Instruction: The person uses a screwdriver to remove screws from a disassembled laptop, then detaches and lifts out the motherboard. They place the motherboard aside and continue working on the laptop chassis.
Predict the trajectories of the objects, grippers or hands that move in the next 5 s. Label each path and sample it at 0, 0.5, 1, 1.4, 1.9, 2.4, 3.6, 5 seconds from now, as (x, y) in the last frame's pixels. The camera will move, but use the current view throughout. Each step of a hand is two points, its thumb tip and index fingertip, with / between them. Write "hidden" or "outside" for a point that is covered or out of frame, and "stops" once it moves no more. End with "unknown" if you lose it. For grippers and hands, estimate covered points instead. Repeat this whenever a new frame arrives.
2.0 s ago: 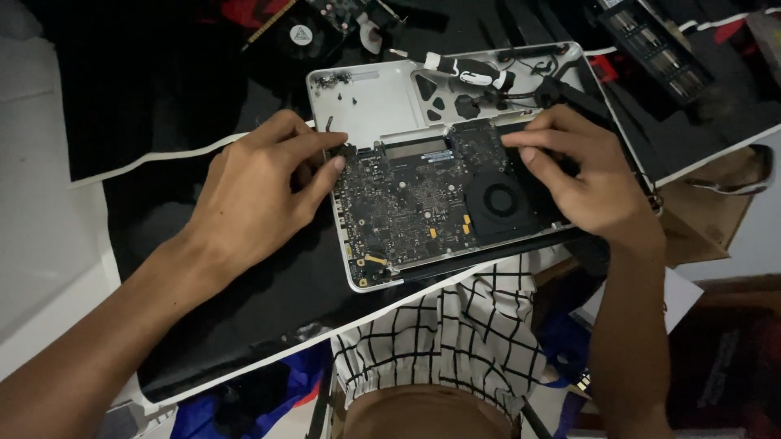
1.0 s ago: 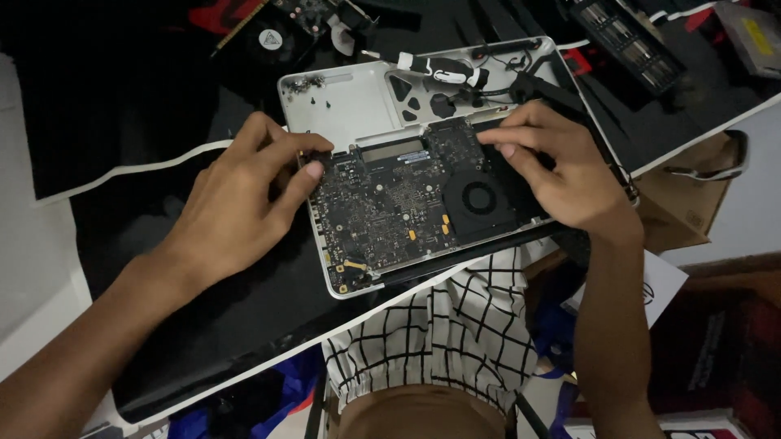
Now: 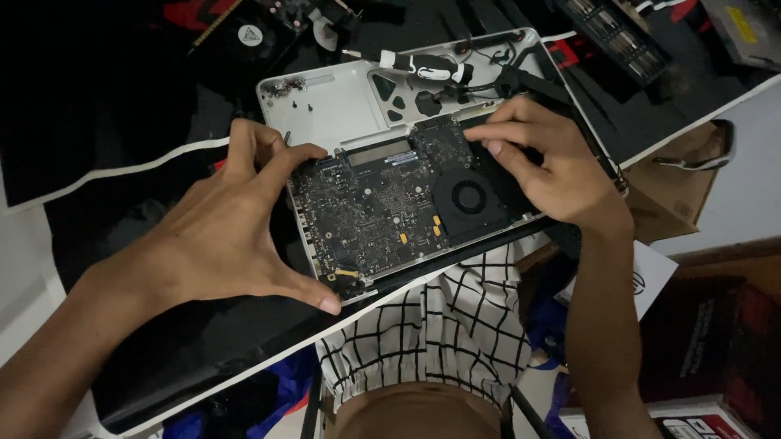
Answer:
left hand: (334, 315)/(321, 149) (335, 313)/(322, 148) (338, 310)/(320, 148) (339, 310)/(321, 147) (336, 314)/(309, 134) (332, 312)/(305, 144) (319, 303)/(305, 148) (260, 177)/(243, 187)

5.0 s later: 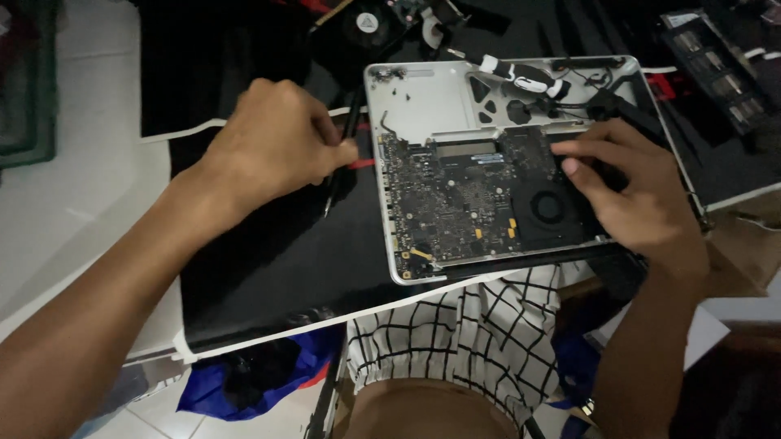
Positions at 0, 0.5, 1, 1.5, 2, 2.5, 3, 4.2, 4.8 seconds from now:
slim black screwdriver: (342, 152) (338, 108) (613, 229) (578, 208) (587, 211) (531, 240) (556, 208) hidden hidden
left hand: (353, 150)/(335, 157) (335, 121)/(324, 111) (547, 265)/(567, 225) (534, 260)/(543, 232) (531, 263)/(538, 231) (534, 266)/(541, 235) (535, 253)/(549, 231) (541, 262)/(546, 226) (536, 255)/(515, 240)
right hand: (567, 165)/(555, 148) (588, 143)/(587, 124) (579, 245)/(624, 192) (549, 216)/(565, 181) (540, 234)/(569, 185) (527, 248)/(601, 254) (536, 223)/(562, 199) (562, 234)/(573, 247) (589, 229)/(517, 204)

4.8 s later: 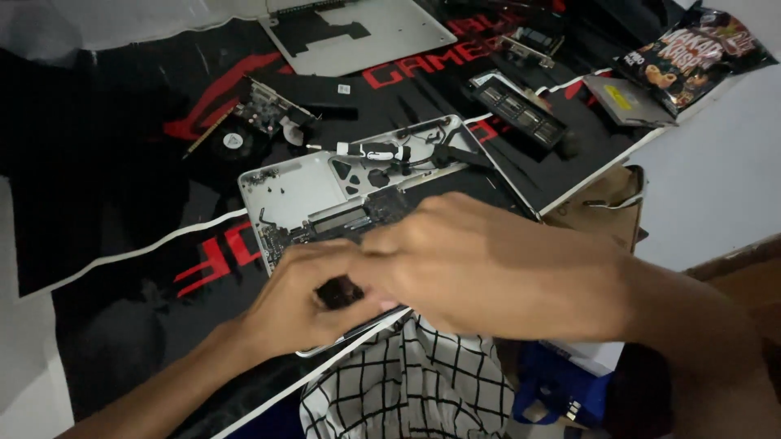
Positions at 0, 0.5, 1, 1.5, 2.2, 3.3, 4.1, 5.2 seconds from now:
laptop motherboard with fan: (354, 234) (354, 234) (354, 234) (354, 234) (354, 234) (354, 234) (351, 260) (371, 250)
slim black screwdriver: hidden hidden hidden (385, 262) (371, 260) (225, 131) (267, 145) (261, 152)
left hand: (393, 297)/(374, 291) (387, 297)/(389, 274) (384, 294)/(379, 284) (385, 304)/(379, 276) (377, 298)/(370, 274) (234, 165)/(226, 158) (261, 180)/(249, 171) (261, 181)/(249, 171)
right hand: (408, 268)/(350, 266) (366, 312)/(367, 271) (435, 259)/(384, 297) (404, 317)/(390, 288) (379, 306)/(390, 300) (356, 259)/(343, 226) (406, 196)/(400, 188) (420, 203)/(419, 174)

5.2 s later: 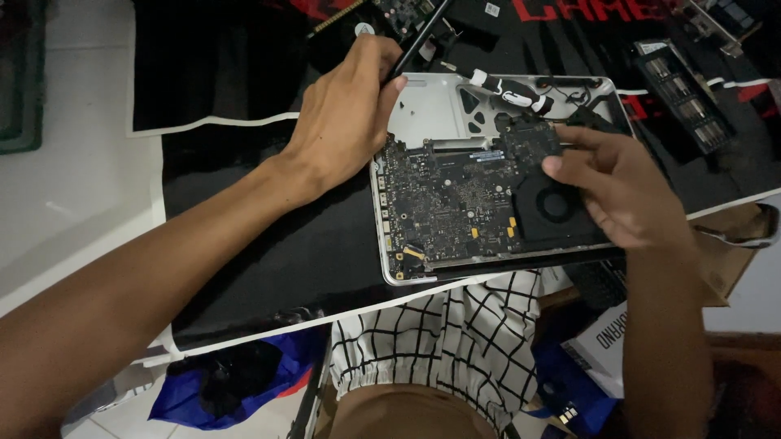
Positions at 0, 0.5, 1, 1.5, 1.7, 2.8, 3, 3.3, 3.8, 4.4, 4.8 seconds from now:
laptop motherboard with fan: (473, 198) (476, 196) (476, 190) (479, 176) (479, 173) (474, 196) (471, 199) (475, 204) (472, 204) (472, 197) (473, 185)
slim black screwdriver: (414, 46) (410, 39) (381, 34) (381, 33) (384, 31) (396, 61) (354, 98) (331, 117) stops
left hand: (399, 81)/(391, 65) (398, 76)/(389, 56) (382, 61)/(372, 49) (385, 62)/(373, 46) (385, 62)/(372, 43) (395, 63)/(418, 63) (347, 136)/(362, 129) (329, 151)/(341, 148) (334, 168)/(340, 153) (360, 158)/(349, 152) (390, 213)/(378, 204)
right hand: (552, 164)/(552, 132) (542, 172)/(528, 168) (547, 150)/(544, 149) (544, 118)/(574, 139) (544, 113)/(578, 134) (536, 167)/(526, 151) (540, 177)/(545, 137) (505, 269)/(499, 151) (480, 262)/(433, 197) (485, 269)/(437, 188) (482, 264)/(441, 169)

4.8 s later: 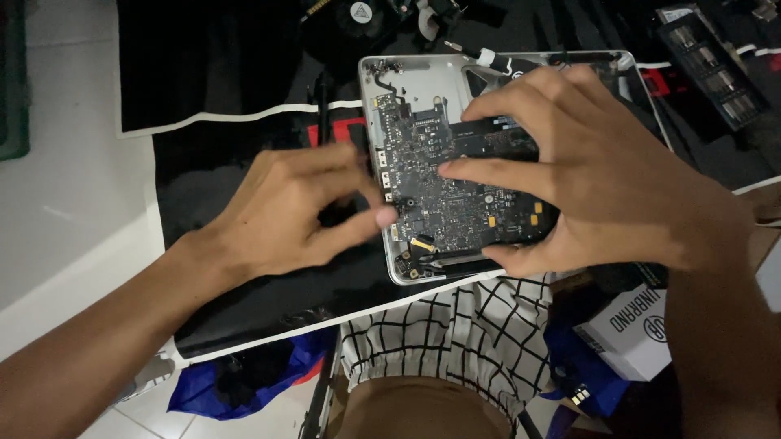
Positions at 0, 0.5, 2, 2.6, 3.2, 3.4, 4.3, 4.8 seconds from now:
laptop motherboard with fan: (481, 180) (497, 171) (478, 169) (473, 163) (473, 159) (473, 158) (475, 155) (482, 162)
left hand: (392, 215)/(379, 204) (412, 277)/(395, 223) (410, 231)/(371, 238) (405, 236)/(363, 237) (410, 230)/(367, 235) (409, 231)/(367, 234) (408, 230)/(369, 233) (402, 230)/(362, 232)
right hand: (492, 263)/(446, 165) (503, 241)/(473, 158) (477, 242)/(471, 160) (421, 242)/(425, 235) (426, 245)/(434, 243) (425, 246)/(429, 243) (434, 271)/(442, 263) (551, 170)/(610, 107)

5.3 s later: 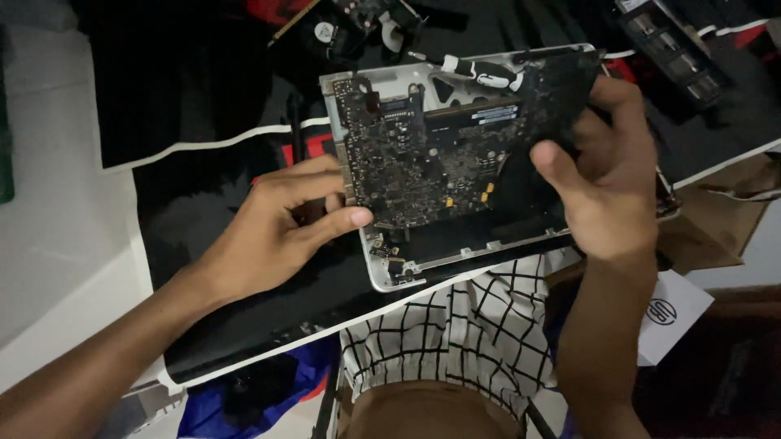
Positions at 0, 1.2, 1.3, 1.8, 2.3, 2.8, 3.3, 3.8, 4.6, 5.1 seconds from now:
laptop motherboard with fan: (456, 151) (440, 122) (440, 118) (428, 116) outside outside outside stops
black plastic speaker module: (591, 99) (591, 99) (591, 99) (591, 99) (591, 99) (591, 99) (618, 86) outside outside outside
left hand: (367, 216)/(334, 235) (341, 184)/(319, 217) (340, 181)/(314, 217) (331, 175)/(310, 214) (353, 191)/(374, 185) (366, 205)/(378, 210) (366, 203)/(379, 208) (365, 199)/(376, 210) (371, 208)/(380, 213) (378, 220)/(392, 206)
right hand: (542, 147)/(574, 88) (518, 154)/(611, 46) (526, 146)/(627, 41) (499, 129)/(514, 39) outside outside (597, 81)/(585, 45) (682, 7)/outside (566, 65)/(560, 34) (583, 93)/(569, 65)

